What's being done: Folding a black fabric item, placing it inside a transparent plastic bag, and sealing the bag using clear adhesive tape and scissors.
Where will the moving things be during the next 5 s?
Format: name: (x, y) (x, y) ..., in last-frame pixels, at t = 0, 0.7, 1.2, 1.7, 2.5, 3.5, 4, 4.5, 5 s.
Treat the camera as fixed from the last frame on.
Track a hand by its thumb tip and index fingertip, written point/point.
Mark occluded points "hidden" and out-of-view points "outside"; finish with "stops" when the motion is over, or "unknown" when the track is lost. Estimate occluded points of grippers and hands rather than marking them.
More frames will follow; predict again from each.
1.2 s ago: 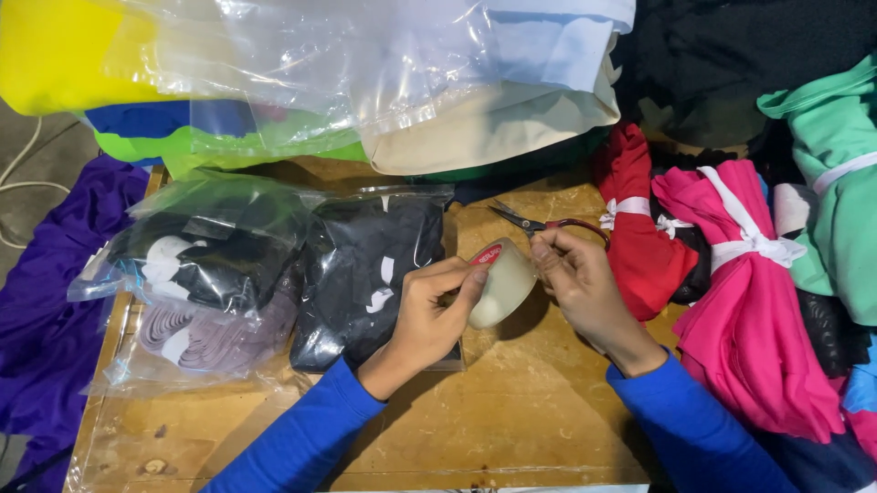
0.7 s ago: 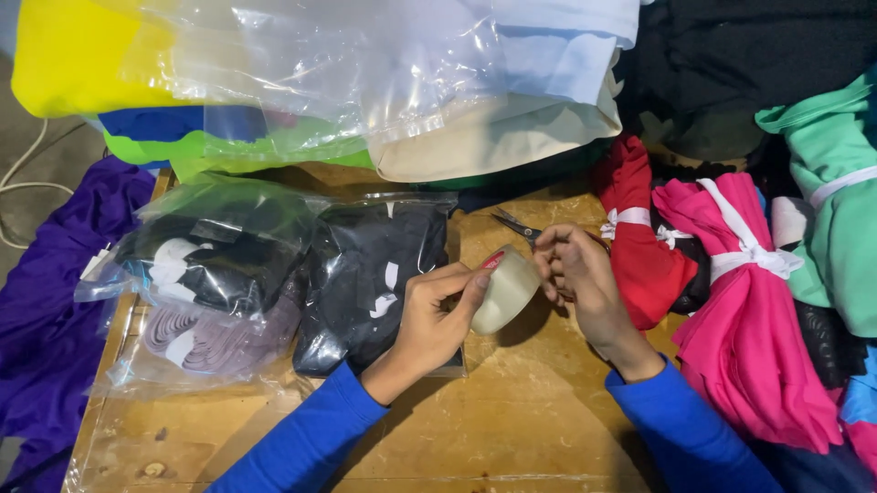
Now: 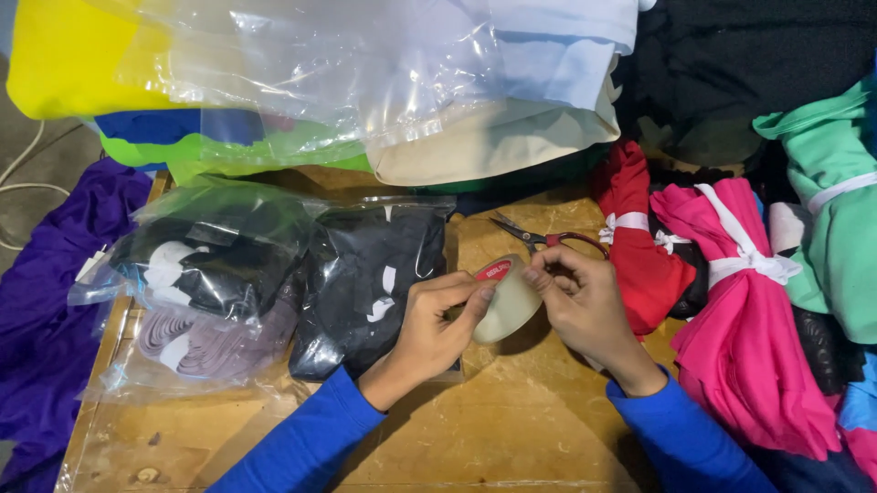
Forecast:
roll of clear adhesive tape: (504, 297) (504, 300) (503, 319) (501, 352) (499, 387) (499, 384) (499, 327) (486, 313) (483, 313)
red-handled scissors: (547, 241) (547, 241) (547, 241) (547, 241) (547, 241) (544, 243) (535, 257) (547, 272) (548, 291)
left hand: (485, 288)/(503, 286) (483, 282)/(497, 304) (489, 298)/(488, 326) (507, 328)/(515, 312) (524, 341)/(530, 336) (526, 353)/(538, 343) (496, 303)/(502, 291) (484, 283)/(490, 276) (487, 287)/(493, 277)
right hand: (522, 270)/(523, 274) (531, 252)/(524, 267) (533, 258)/(528, 271) (513, 314)/(515, 304) (508, 314)/(508, 301) (553, 256)/(550, 238) (547, 278)/(535, 238) (554, 324)/(541, 242) (555, 318)/(538, 269)

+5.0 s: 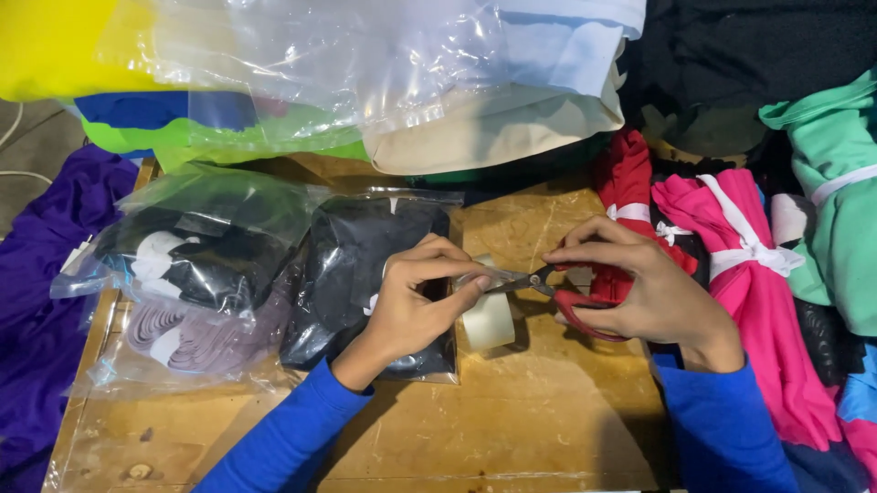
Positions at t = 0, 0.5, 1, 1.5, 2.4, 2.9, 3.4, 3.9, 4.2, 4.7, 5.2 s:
roll of clear adhesive tape: (485, 307) (484, 308) (486, 304) (482, 306) (479, 304) (480, 304) (478, 305) (475, 299) (476, 297) (525, 242) (592, 228)
red-handled scissors: (552, 285) (552, 290) (550, 288) (547, 290) (543, 287) (540, 292) (538, 293) (578, 244) (569, 255) (579, 255) (579, 255)
small cut piece of clear tape: hidden hidden hidden hidden hidden hidden hidden (443, 314) (451, 319) (442, 313) (357, 267)
left hand: (490, 280)/(496, 270) (496, 297)/(502, 278) (496, 293)/(502, 282) (492, 289)/(496, 277) (488, 285)/(496, 283) (492, 291)/(496, 289) (482, 289)/(495, 289) (454, 310)/(478, 262) (461, 316)/(484, 257) (455, 323)/(478, 246) (358, 267)/(410, 232)
right hand: (558, 312)/(541, 262) (561, 314)/(544, 272) (558, 315)/(541, 267) (560, 316)/(541, 267) (557, 326)/(537, 267) (552, 324)/(532, 270) (559, 319)/(538, 274) (579, 268)/(586, 215) (564, 282)/(589, 219) (515, 288)/(527, 270) (469, 367)/(427, 310)

